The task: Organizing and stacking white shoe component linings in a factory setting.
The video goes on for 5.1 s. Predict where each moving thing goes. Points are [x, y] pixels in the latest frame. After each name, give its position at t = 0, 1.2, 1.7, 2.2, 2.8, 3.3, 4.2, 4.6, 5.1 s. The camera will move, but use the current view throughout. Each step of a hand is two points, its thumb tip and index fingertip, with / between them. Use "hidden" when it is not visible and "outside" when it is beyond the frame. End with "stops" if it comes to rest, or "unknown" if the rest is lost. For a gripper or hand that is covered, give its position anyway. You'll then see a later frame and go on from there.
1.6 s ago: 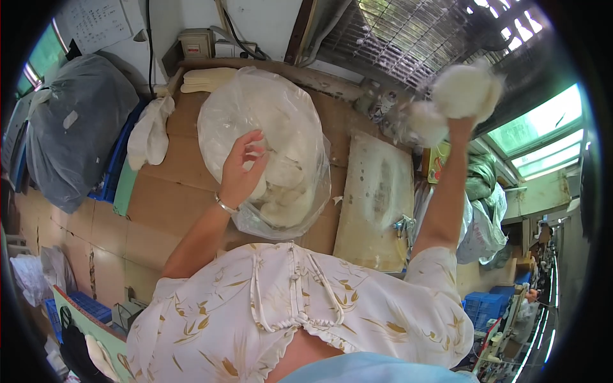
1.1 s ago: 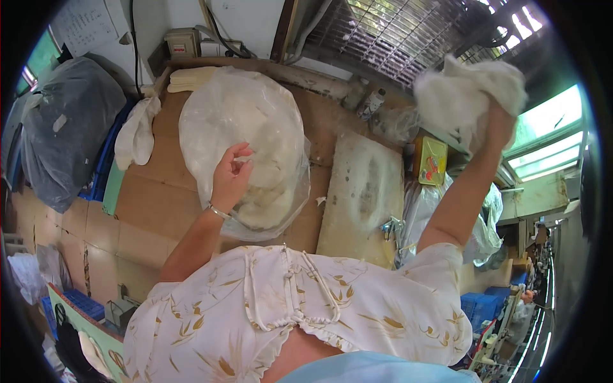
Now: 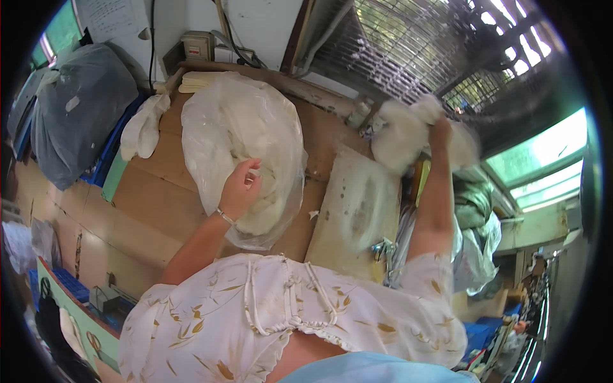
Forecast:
thick bunch of white fleece shoe linings: [421, 134] [488, 103] [397, 138] [362, 178] [342, 165] [332, 176] [511, 158] [446, 94] [478, 86]
left hand: [258, 177]/[257, 161] [246, 184]/[246, 168] [302, 176]/[300, 139] [365, 182]/[372, 146] [344, 154]/[347, 151] [340, 160]/[342, 154] [339, 173]/[343, 160] [286, 189]/[287, 178] [278, 193]/[278, 180]
right hand: [431, 121]/[439, 111] [506, 122]/[506, 111] [416, 144]/[420, 133] [382, 140]/[380, 119] [366, 177]/[351, 169] [332, 186]/[326, 177] [465, 203]/[465, 190] [449, 108]/[452, 104] [467, 113]/[468, 109]

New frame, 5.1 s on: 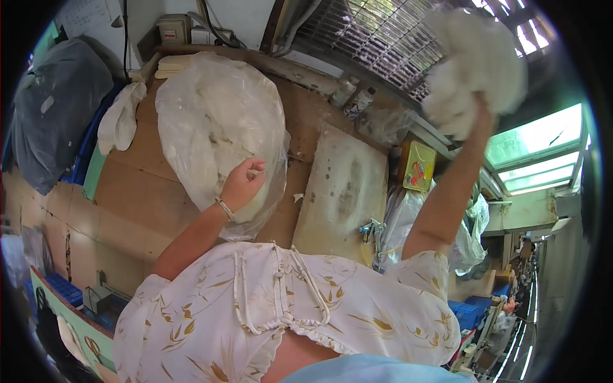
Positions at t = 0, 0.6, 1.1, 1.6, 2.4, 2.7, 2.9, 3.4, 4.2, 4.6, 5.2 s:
thick bunch of white fleece shoe linings: [473, 75] [525, 145] [519, 139] [383, 127] [136, 111] [135, 188] [114, 140] [138, 110] [127, 116] stops
left hand: [261, 177]/[261, 164] [259, 177]/[258, 164] [260, 180]/[259, 167] [304, 188]/[306, 182] [151, 154]/[148, 132] [125, 182]/[132, 171] [110, 135]/[116, 124] [137, 125]/[129, 109] [149, 135]/[146, 124] [207, 177]/[204, 163] [198, 154]/[190, 133]
right hand: [460, 101]/[461, 97] [454, 132]/[457, 129] [437, 127]/[442, 123] [387, 136]/[378, 133] [163, 150]/[164, 125] [134, 194]/[133, 172] [117, 157]/[123, 138] [156, 125]/[168, 128] [169, 134]/[169, 138] [266, 155]/[275, 136] [223, 113]/[239, 97]

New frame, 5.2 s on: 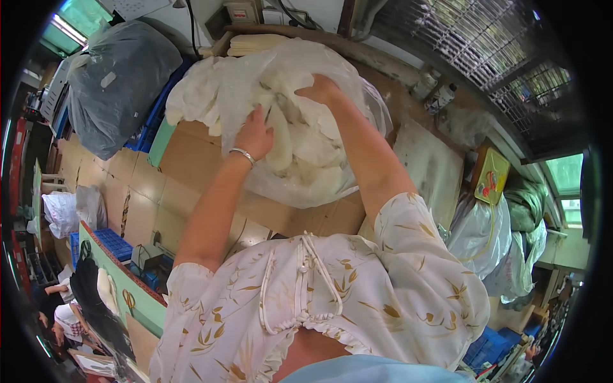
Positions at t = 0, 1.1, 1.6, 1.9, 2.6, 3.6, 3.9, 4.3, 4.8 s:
small bunch of white fleece shoe linings: [306, 96] [320, 113] [496, 91] [505, 92] [484, 113] [415, 110] [387, 108] [391, 114] [401, 114]
left hand: [271, 133]/[264, 111] [314, 113]/[310, 113] [346, 97]/[346, 80] [322, 130]/[324, 116] [337, 132]/[340, 119] [393, 84]/[401, 87] [384, 81]/[388, 87] [389, 88]/[389, 93] [395, 100]/[398, 97]
right hand: [300, 94]/[316, 78] [326, 119]/[320, 102] [492, 88]/[491, 79] [519, 93]/[522, 95] [494, 103]/[496, 98] [472, 118]/[469, 106] [475, 130]/[476, 123] [463, 122]/[450, 126] [418, 121]/[416, 112]

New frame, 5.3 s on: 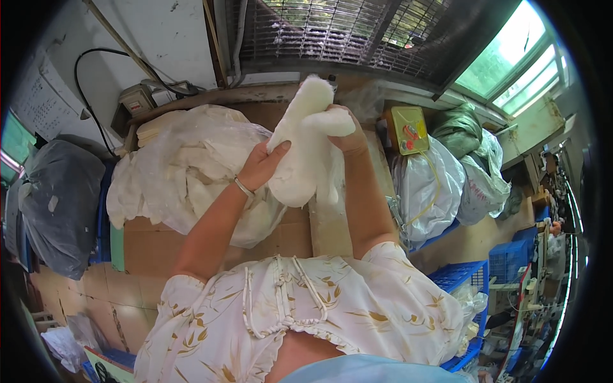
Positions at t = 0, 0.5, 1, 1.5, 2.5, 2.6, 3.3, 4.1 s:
small bunch of white fleece shoe linings: [306, 144] [303, 138] [282, 146] [264, 145] [284, 95] [280, 101] [283, 119] [374, 63]
left hand: [288, 146]/[296, 146] [292, 140]/[300, 147] [275, 143]/[268, 147] [262, 152]/[259, 132] [193, 138]/[192, 136] [181, 138]/[179, 137] [285, 81]/[293, 70] [172, 153]/[174, 146]
right hand: [321, 123]/[316, 115] [335, 110]/[325, 105] [316, 129]/[306, 127] [285, 138]/[274, 125] [313, 83]/[311, 65] [298, 87]/[293, 73] [300, 95]/[293, 84] [385, 47]/[384, 35]

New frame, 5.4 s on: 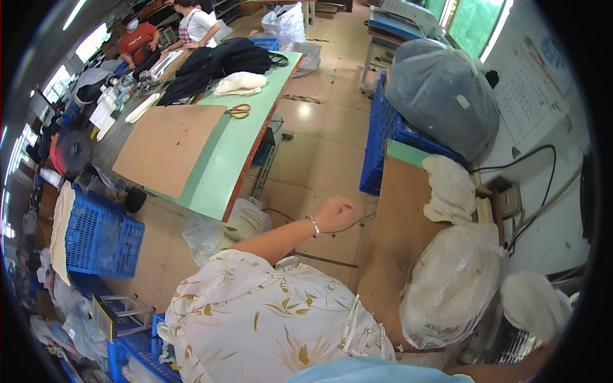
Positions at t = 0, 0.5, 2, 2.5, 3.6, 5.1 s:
small bunch of white fleece shoe linings: [534, 304] [497, 204] [333, 49] [337, 49] [256, 13] [251, 10]
left hand: [349, 211]/[351, 208] [259, 169]/[261, 167] [248, 65]/[242, 63] [266, 39]/[264, 37] [256, 16]/[253, 16] [250, 8]/[246, 11]
right hand: [537, 320]/[541, 317] [502, 187]/[506, 188] [342, 40]/[344, 41] [348, 43]/[349, 43] [258, 11]/[256, 10] [249, 9]/[248, 10]

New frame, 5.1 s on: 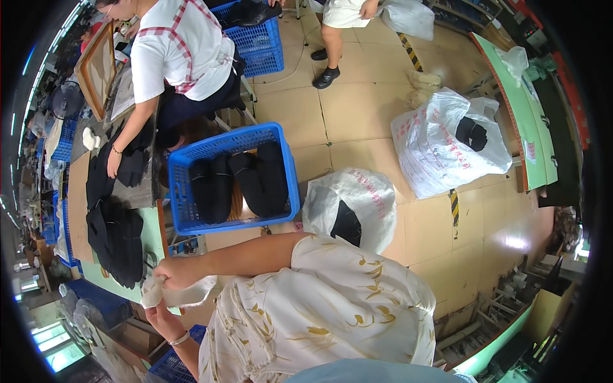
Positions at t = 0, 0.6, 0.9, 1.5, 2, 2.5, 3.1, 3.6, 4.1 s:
small bunch of white fleece shoe linings: [170, 290] [177, 291] [177, 295] [180, 288] [178, 281] [172, 274] [155, 283] [159, 282] [171, 282]
left hand: [157, 293]/[153, 283] [167, 296]/[163, 287] [165, 300]/[160, 291] [178, 293]/[175, 283] [171, 289]/[172, 278] [182, 274]/[177, 266] [162, 282]/[163, 275] [159, 282]/[158, 275] [167, 285]/[161, 275]
right hand: [168, 286]/[161, 284] [176, 296]/[166, 285] [179, 301]/[167, 292] [179, 292]/[174, 285] [176, 282]/[171, 277] [166, 273]/[160, 259] [173, 285]/[166, 269] [175, 282]/[176, 275] [172, 287]/[157, 267]

